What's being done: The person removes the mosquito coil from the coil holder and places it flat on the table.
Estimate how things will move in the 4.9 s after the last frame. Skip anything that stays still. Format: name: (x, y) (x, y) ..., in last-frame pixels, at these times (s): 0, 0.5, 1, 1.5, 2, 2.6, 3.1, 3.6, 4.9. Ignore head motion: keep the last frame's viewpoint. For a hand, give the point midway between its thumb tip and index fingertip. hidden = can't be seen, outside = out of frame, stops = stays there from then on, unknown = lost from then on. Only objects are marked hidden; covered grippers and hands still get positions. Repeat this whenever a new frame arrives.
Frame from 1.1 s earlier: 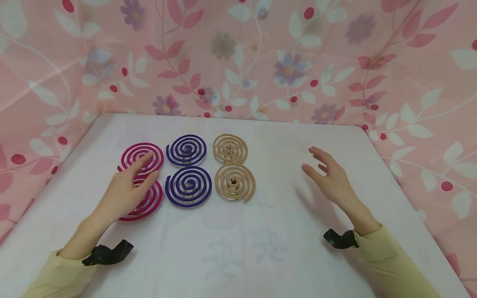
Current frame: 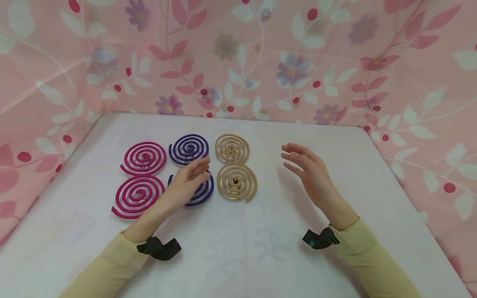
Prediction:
tan mosquito coil: (237, 182) (237, 182) (237, 182) (237, 181) (237, 179) (239, 177) (240, 176) (246, 169) (269, 127)
left hand: (207, 166) (212, 172) (215, 176) (216, 175) (216, 174) (214, 171) (217, 172) (221, 167) (249, 119)
right hand: (288, 150) (271, 161) (264, 168) (264, 168) (265, 167) (265, 166) (267, 165) (274, 156) (291, 124)

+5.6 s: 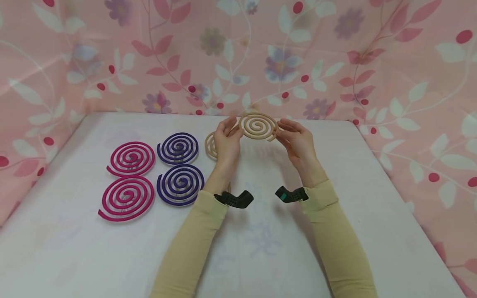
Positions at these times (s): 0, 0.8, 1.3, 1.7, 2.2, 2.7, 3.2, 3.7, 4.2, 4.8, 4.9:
tan mosquito coil: (258, 127) (257, 128) (258, 130) (259, 132) (262, 135) (264, 138) (265, 141) stops
left hand: (238, 121) (239, 126) (237, 129) (239, 131) (244, 135) (247, 137) (249, 140) (250, 144) stops
right hand: (277, 124) (275, 128) (277, 129) (278, 131) (280, 134) (281, 138) stops

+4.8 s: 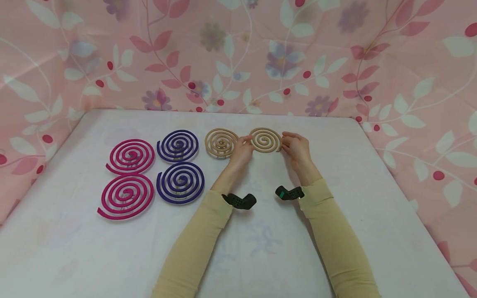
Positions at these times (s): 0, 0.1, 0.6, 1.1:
left hand: (252, 143) (252, 143) (252, 140) (214, 98)
right hand: (282, 136) (282, 136) (283, 133) (306, 94)

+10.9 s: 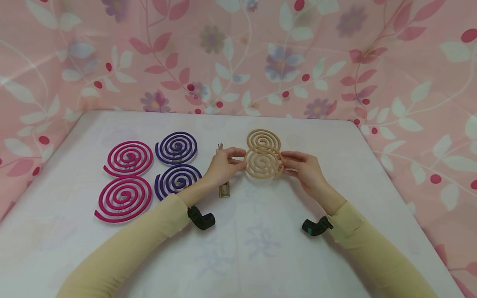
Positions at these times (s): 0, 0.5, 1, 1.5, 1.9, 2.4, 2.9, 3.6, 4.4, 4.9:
left hand: (245, 159) (248, 165) (250, 168) (249, 169) (250, 170) (249, 165) (227, 155) (158, 159) (150, 172) (156, 179)
right hand: (282, 156) (282, 161) (282, 162) (283, 165) (284, 169) (283, 165) (286, 157) (251, 147) (205, 171) (198, 186)

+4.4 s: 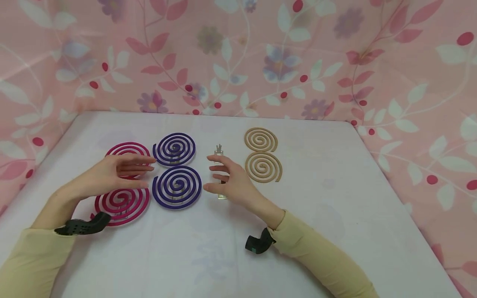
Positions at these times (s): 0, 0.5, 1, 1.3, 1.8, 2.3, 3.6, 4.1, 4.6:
purple mosquito coil: (177, 187) (177, 187) (177, 187) (176, 187) (176, 187) (177, 185) (182, 176) (186, 173) (220, 176)
left hand: (147, 174) (154, 181) (156, 184) (157, 185) (156, 184) (156, 184) (158, 174) (163, 172) (198, 175)
right hand: (204, 172) (196, 188) (195, 190) (194, 190) (196, 189) (197, 188) (204, 177) (210, 173) (240, 171)

